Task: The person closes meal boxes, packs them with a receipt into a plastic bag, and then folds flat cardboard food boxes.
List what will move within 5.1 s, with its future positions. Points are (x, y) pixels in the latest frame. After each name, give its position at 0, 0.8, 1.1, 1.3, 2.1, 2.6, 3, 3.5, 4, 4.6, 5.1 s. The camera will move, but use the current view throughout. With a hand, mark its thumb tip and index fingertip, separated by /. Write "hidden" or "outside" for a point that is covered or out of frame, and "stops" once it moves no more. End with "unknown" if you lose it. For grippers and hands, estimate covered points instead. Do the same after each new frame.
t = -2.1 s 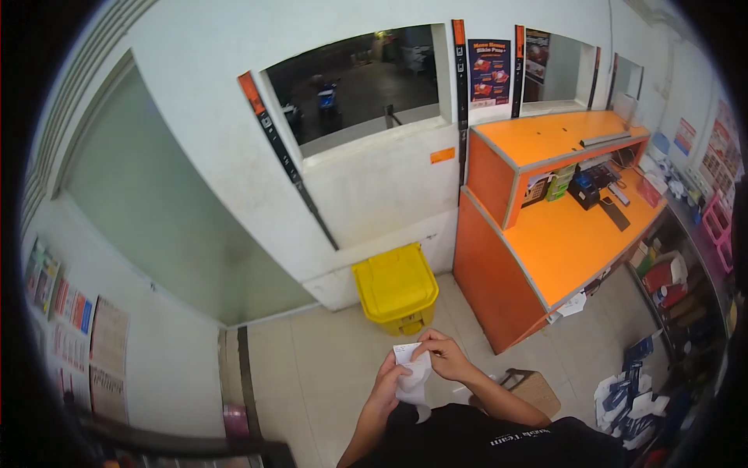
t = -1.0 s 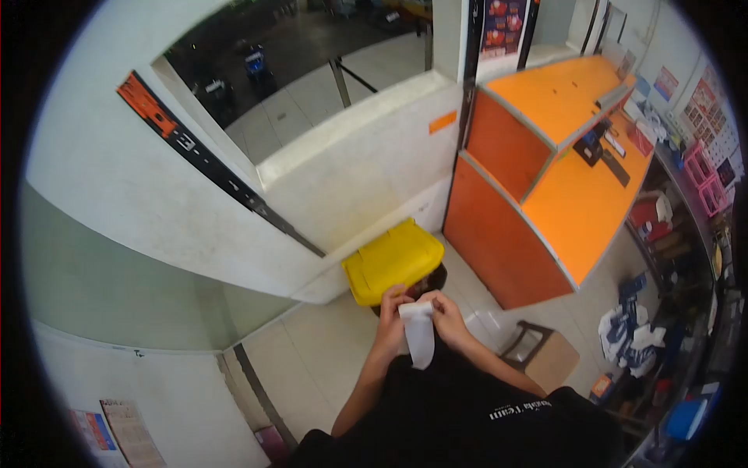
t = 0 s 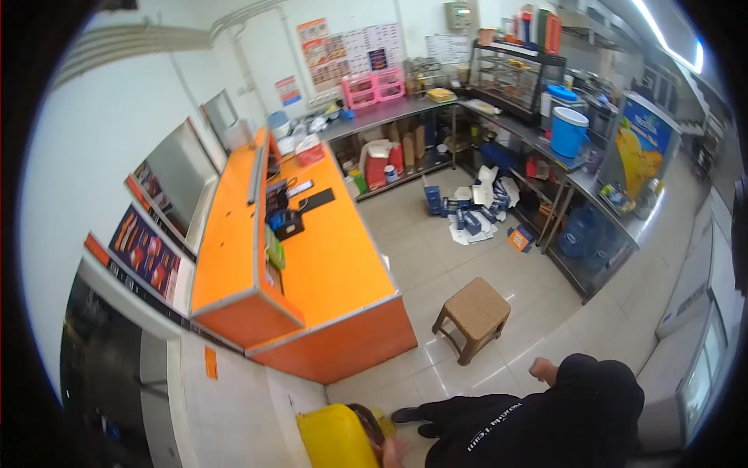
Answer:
left hand: (390, 432)/(398, 434) (567, 272)/(562, 278) (589, 259)/(584, 265) (590, 254)/(584, 261) (497, 293)/(493, 302) (484, 245)/(482, 253) (502, 195)/(500, 201) (491, 159)/(489, 164) (486, 153)/(485, 160) (436, 168)/(443, 172) (470, 184)/(462, 192)
right hand: (534, 370)/(536, 375) (609, 339)/(604, 344) (622, 338)/(619, 344) (611, 335)/(607, 340) (586, 306)/(585, 310) (546, 251)/(546, 259) (534, 181)/(534, 186) (549, 228)/(551, 229) (541, 207)/(539, 211) (503, 175)/(503, 180) (496, 174)/(498, 181)

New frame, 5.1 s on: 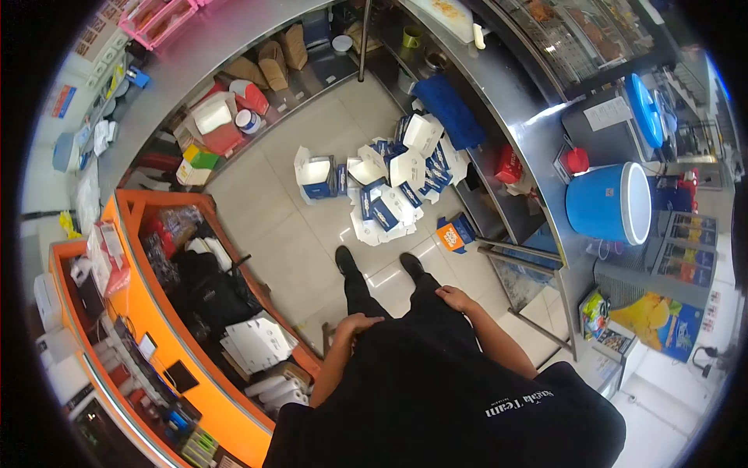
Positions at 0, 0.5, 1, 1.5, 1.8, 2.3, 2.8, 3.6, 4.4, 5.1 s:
blue and white cardboard food boxes: (390, 211) (390, 211) (390, 211) (390, 211) (386, 208) (397, 236) (364, 244) (370, 224) (343, 277) (350, 273)
blue and white cardboard food boxes: (372, 201) (372, 201) (372, 201) (372, 201) (372, 201) (367, 207) (304, 264) (316, 249) (328, 311) (338, 272)
left hand: (381, 319)/(366, 332) (429, 338)/(419, 341) (436, 353)/(433, 350) (399, 303)/(387, 308) (372, 237)/(360, 238) (362, 215)/(352, 214) (312, 277)/(305, 275) (327, 257)/(320, 257) (344, 318)/(329, 334) (351, 285)/(337, 299)
right hand: (436, 291)/(436, 292) (462, 296)/(465, 296) (473, 303)/(475, 302) (416, 249)/(418, 243) (381, 223)/(391, 209) (405, 249)/(400, 239) (387, 258)/(380, 257) (382, 237)/(370, 232) (370, 284)/(361, 287) (368, 283)/(367, 273)

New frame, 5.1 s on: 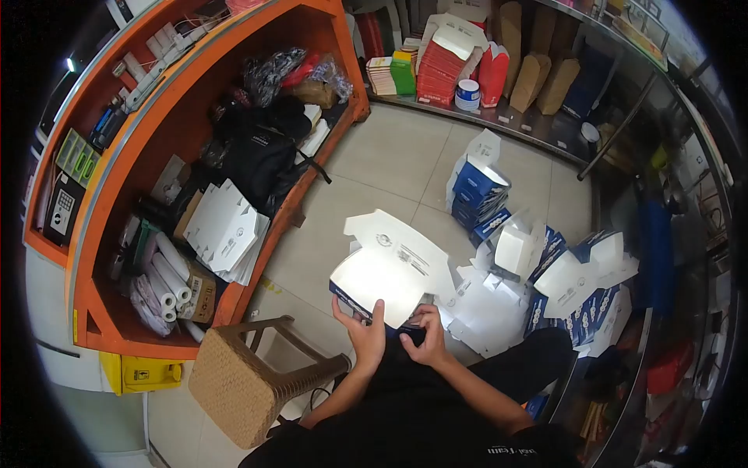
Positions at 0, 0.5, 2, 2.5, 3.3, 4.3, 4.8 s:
blue and white cardboard food boxes: (392, 302) (387, 301) (414, 294) (407, 298) (399, 310) stops
blue and white cardboard food boxes: (386, 275) (396, 275) (410, 272) (407, 275) (396, 287) (399, 280) (395, 281)
left hand: (379, 303)/(338, 295) (335, 290)/(324, 272) (404, 319)/(380, 298) (381, 318)/(369, 288) (360, 329)/(352, 322) (359, 322)/(354, 315) (358, 314)/(352, 309)
right hand: (399, 335)/(417, 322) (401, 329)/(419, 313) (465, 290)/(460, 276) (450, 306)/(455, 281) (442, 324)/(450, 314) (443, 315)/(436, 300) (441, 310)/(435, 296)

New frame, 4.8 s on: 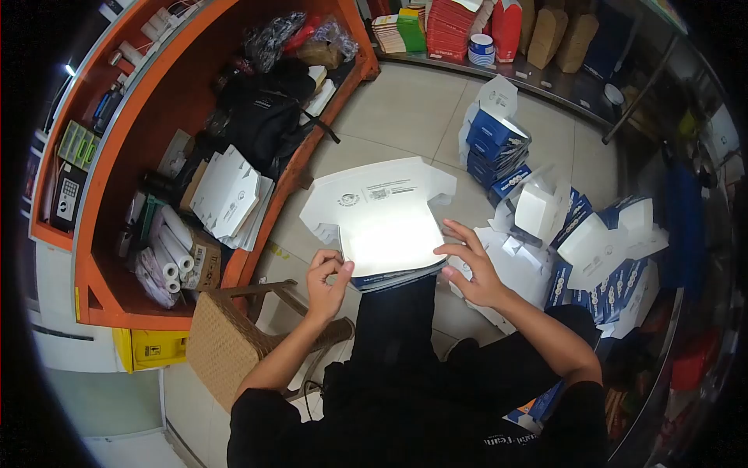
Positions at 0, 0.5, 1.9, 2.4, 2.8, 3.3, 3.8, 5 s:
blue and white cardboard food boxes: (393, 260) (400, 255) (410, 260) (418, 249) (442, 295) (438, 319) (421, 341) (445, 398)
blue and white cardboard food boxes: (389, 232) (397, 229) (408, 231) (421, 205) (441, 223) (454, 249) (439, 270) (467, 361)
left hand: (350, 273)/(345, 267) (355, 263)/(358, 235) (369, 263)/(365, 231) (349, 226)/(365, 199) (341, 291)/(364, 217) (329, 286)/(379, 236) (317, 308)/(359, 250) (411, 407)/(414, 393)
right hand: (445, 269)/(437, 251) (449, 239)/(441, 211) (456, 245)/(453, 212) (455, 241)/(463, 222) (550, 238)/(507, 227) (533, 318)/(525, 246) (521, 345)/(525, 286) (463, 423)/(466, 406)

